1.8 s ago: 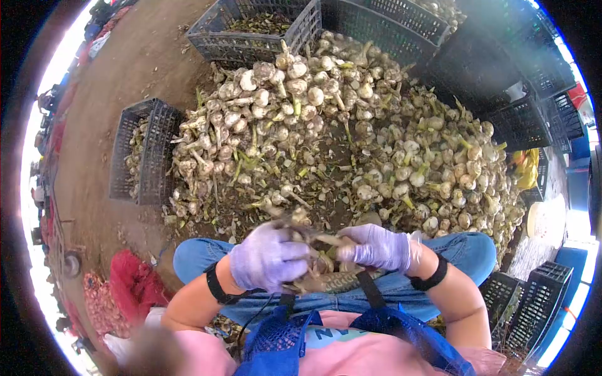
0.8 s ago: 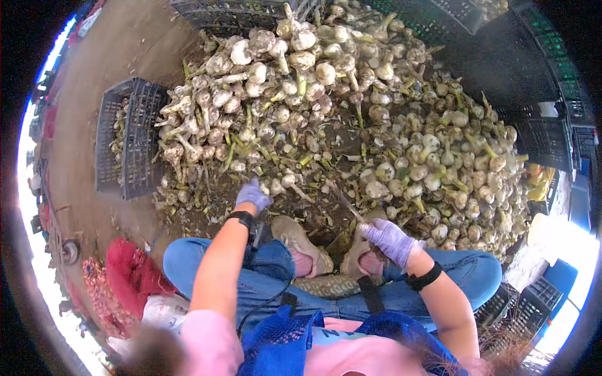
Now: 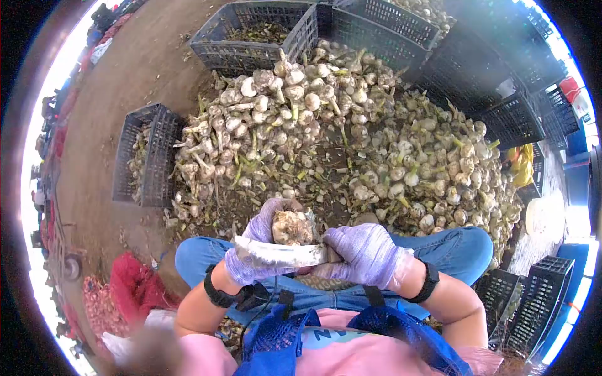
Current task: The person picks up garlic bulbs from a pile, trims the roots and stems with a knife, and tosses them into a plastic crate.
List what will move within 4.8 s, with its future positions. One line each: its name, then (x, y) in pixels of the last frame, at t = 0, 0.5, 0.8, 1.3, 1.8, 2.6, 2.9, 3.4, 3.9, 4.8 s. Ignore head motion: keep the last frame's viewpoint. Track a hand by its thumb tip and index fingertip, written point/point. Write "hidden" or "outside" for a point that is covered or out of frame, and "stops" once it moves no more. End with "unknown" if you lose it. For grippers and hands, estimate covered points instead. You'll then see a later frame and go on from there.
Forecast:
knife: (296, 255) (347, 193) (315, 221) (341, 202) (341, 201) (296, 229) (296, 243) (340, 191) (342, 170) (343, 207)
garlic bulb: (293, 228) (286, 231) (302, 251) (260, 177) hidden hidden hidden hidden hidden hidden
garlic bulb: hidden hidden hidden hidden (278, 199) (287, 202) (288, 216) (278, 196) (299, 200) (259, 181)
left hand: (309, 267)/(296, 207) (307, 259)/(290, 208) (294, 278)/(306, 261) (257, 163)/(257, 158) (281, 197)/(274, 199) (308, 237)/(289, 186) (309, 251)/(287, 198) (306, 215)/(277, 178) (310, 219)/(302, 183) (271, 187)/(261, 171)
right hand: (317, 274)/(334, 246) (359, 219)/(367, 206) (340, 244)/(340, 236) (350, 214)/(360, 229) (350, 210)/(360, 224) (315, 249)/(336, 228) (315, 264)/(338, 239) (347, 221)/(357, 211) (322, 209)/(328, 193) (351, 224)/(363, 229)

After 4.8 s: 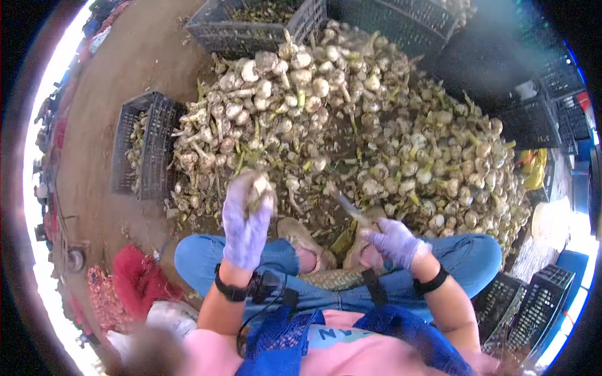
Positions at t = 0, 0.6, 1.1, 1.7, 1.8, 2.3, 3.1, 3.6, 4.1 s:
knife: (353, 211) (353, 194) (325, 209) (300, 268) (339, 214) (306, 261) (315, 227) (333, 210) (341, 202)
garlic bulb: (293, 184) (294, 182) (295, 185) (298, 254) (288, 275) (300, 240) (301, 263) (467, 180) hidden
left hand: (273, 194)/(261, 175) (295, 189)/(281, 180) (309, 207)/(301, 173) (319, 284)/(304, 237) (319, 282)/(298, 246) (323, 267)/(303, 221) (291, 245)/(290, 251) (349, 170)/(346, 143) (252, 163)/(247, 162)
right hand: (361, 230)/(373, 234) (356, 211)/(366, 219) (342, 230)/(355, 217) (326, 280)/(346, 255) (346, 251)/(362, 234) (333, 283)/(352, 253) (340, 259)/(324, 246) (349, 217)/(343, 228) (345, 208)/(348, 224)

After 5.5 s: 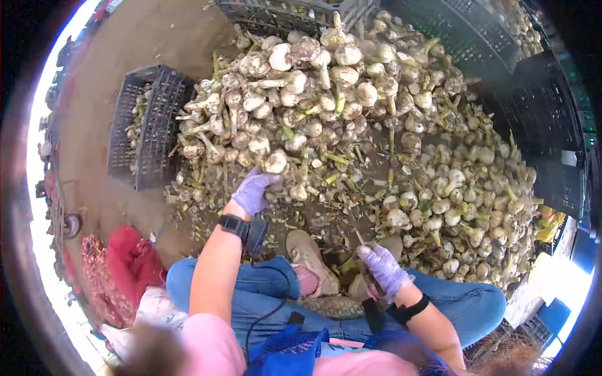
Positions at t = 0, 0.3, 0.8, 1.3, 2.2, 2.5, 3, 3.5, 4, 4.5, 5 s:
knife: (359, 238) (355, 233) (357, 234) (360, 235) (363, 245) (331, 308) (317, 317) (367, 270) (309, 328) (344, 293) (376, 248)
handful of garlic bulbs: (273, 164) (194, 155) (193, 149) hidden hidden hidden hidden hidden hidden hidden hidden
garlic bulb: hidden hidden hidden hidden (335, 234) (333, 297) (319, 310) (296, 296) (323, 316) (314, 307) (320, 326)
left hand: (277, 176)/(275, 164) (204, 177)/(195, 157) (177, 170)/(174, 161) (223, 156)/(223, 153) (340, 266)/(339, 211) (339, 328)/(343, 276) (330, 337)/(325, 297) (313, 312)/(298, 277) (329, 339)/(329, 303) (337, 322)/(325, 283) (331, 342)/(331, 311)
right hand: (360, 250)/(360, 247) (358, 250)/(355, 250) (358, 251)/(357, 250) (361, 248)/(358, 247) (367, 281)/(375, 259) (353, 337)/(374, 308) (335, 343)/(359, 309) (377, 304)/(390, 281) (333, 350)/(352, 316) (358, 326)/(374, 298) (380, 280)/(394, 265)

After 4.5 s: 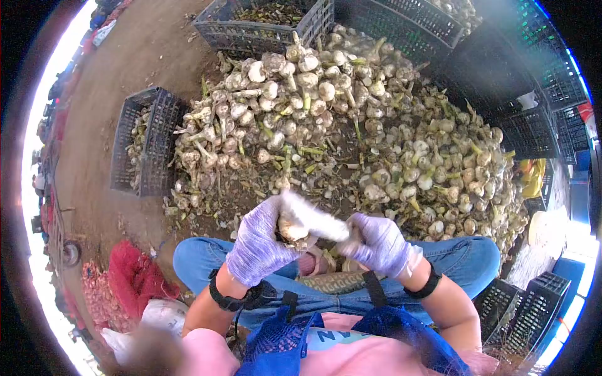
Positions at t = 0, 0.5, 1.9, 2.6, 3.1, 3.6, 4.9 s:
knife: (320, 222) (346, 196) (347, 203) (298, 238) (297, 255) (335, 214) (368, 188)
garlic bulb: (293, 227) (300, 246) hidden hidden hidden hidden hidden
garlic bulb: (282, 183) (282, 183) (284, 180) (302, 217) (310, 239) (295, 249) hidden
left hand: (315, 241)/(298, 203) (314, 265)/(308, 228) (283, 196)/(288, 185) (310, 253)/(302, 190) (320, 268)/(313, 222) (295, 272)/(314, 238) (262, 206)/(257, 194)
right hand: (337, 249)/(350, 230) (355, 222)/(368, 212) (349, 212)/(351, 221) (322, 263)/(340, 240) (321, 273)/(337, 246) (352, 241)/(350, 230) (376, 194)/(368, 201)

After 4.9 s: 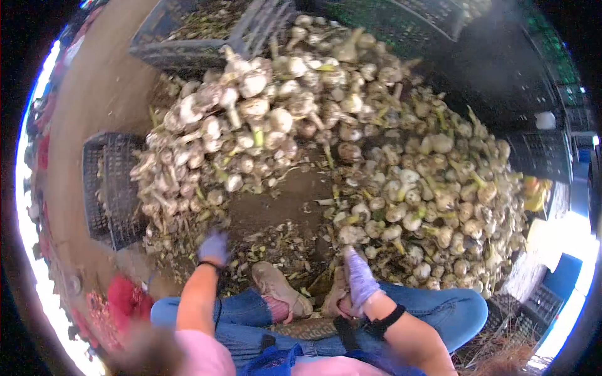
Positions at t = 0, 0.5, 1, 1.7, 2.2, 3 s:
knife: (340, 240) (365, 167) (362, 165) (328, 221) (382, 117) (390, 126)
handful of garlic bulbs: hidden hidden (390, 110) (312, 162) (309, 182) (309, 182)
handful of garlic bulbs: hidden hidden (392, 73) (392, 73) (392, 73) (379, 112)
left hand: (230, 254)/(224, 239) (349, 144)/(355, 119) (394, 125)/(404, 102) (300, 203)/(315, 183) (370, 96)/(372, 74) (385, 117)/(383, 110)
right hand: (349, 249)/(341, 255) (353, 174)/(350, 180) (355, 166)/(348, 171) (314, 231)/(315, 230) (367, 130)/(379, 133) (373, 132)/(390, 130)

